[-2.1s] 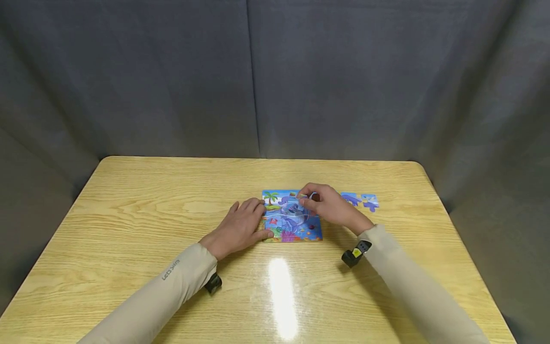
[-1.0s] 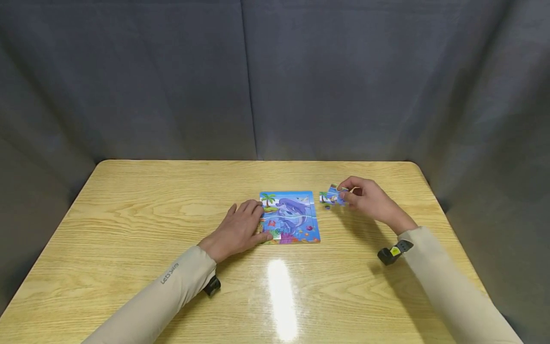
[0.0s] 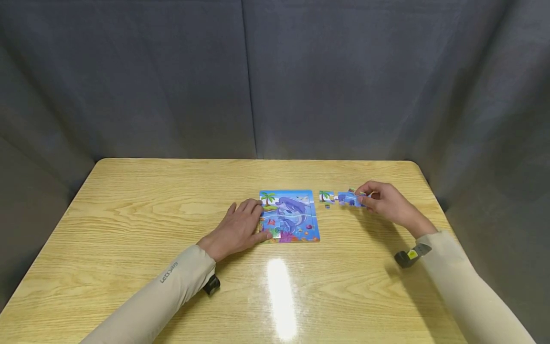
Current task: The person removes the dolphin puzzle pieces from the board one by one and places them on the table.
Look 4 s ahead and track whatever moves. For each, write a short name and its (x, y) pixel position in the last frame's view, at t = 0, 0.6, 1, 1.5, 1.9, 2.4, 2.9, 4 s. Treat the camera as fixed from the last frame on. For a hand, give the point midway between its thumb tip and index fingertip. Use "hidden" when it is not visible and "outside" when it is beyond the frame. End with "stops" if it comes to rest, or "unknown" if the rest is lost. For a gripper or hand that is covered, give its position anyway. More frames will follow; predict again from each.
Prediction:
blue jigsaw piece with island edge and waterline: (354, 199) (340, 214) (334, 215) (330, 217) stops
right hand: (353, 197) (342, 210) (336, 211) (331, 211) (330, 211) (311, 210) (291, 214) (294, 208)

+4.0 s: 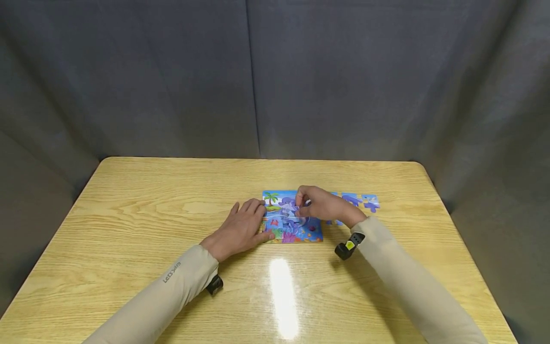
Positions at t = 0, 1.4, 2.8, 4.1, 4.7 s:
jigsaw piece with dolphin face and belly: (291, 211) (337, 209) (356, 219) hidden hidden
right hand: (297, 208) (340, 206) (358, 213) (324, 212) (308, 214)

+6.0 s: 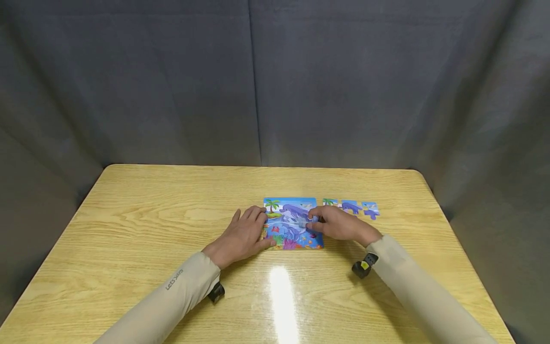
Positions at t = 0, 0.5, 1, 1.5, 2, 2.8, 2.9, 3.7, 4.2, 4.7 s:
blue jigsaw piece with dolphin back and waterline: (310, 221) (321, 212) (338, 212) (352, 214) (365, 219) (376, 226) stops
right hand: (310, 225) (322, 214) (340, 211) (356, 211) (368, 214) (377, 219) (377, 220) (374, 220) (372, 219) (349, 218)

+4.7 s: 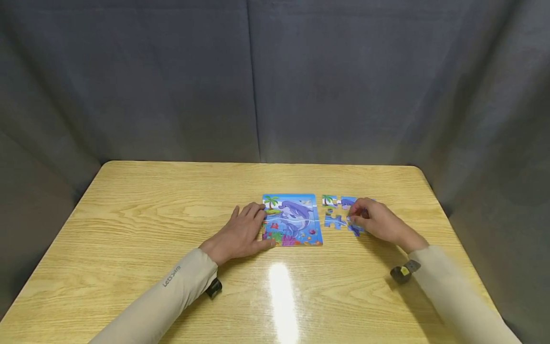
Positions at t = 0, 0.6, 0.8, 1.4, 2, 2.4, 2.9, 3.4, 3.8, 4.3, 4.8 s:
corner jigsaw piece with red fish and green coral: (274, 234) (274, 234) (274, 234) (274, 234) (273, 233) (274, 232) (274, 231) (277, 229) (293, 228) (306, 228) (322, 230)
right hand: (348, 214) (309, 215) (297, 218) (283, 226) (278, 232) (278, 230) (280, 227) (282, 221) (297, 219) (310, 219) (325, 222)

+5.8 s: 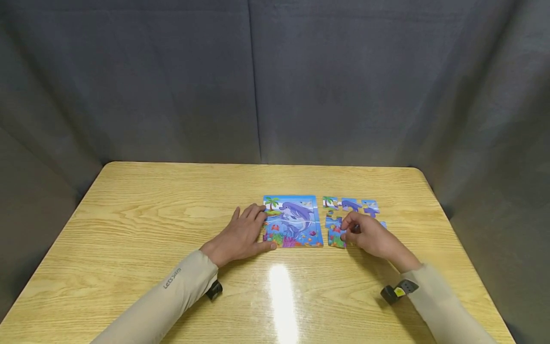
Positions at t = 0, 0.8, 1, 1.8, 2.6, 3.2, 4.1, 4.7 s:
right hand: (340, 230) (337, 231) (335, 230) (303, 229) (296, 232) (296, 231) (294, 230) (300, 226)

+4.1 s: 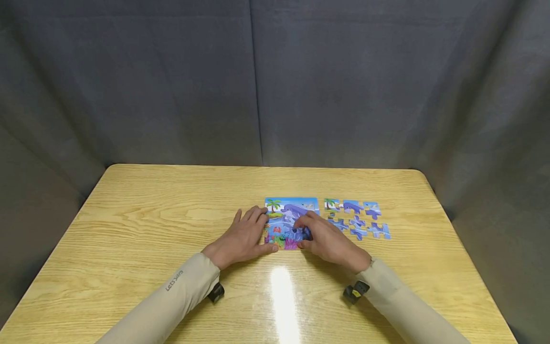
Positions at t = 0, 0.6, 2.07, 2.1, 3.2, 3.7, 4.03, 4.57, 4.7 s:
jigsaw piece with dolphin tail and pink coral: (293, 238) (298, 237) (342, 230) (342, 231) (365, 245) (363, 245) stops
right hand: (296, 232) (302, 228) (346, 224) (347, 224) (365, 238) (362, 238) (362, 237) (351, 232) (345, 231)

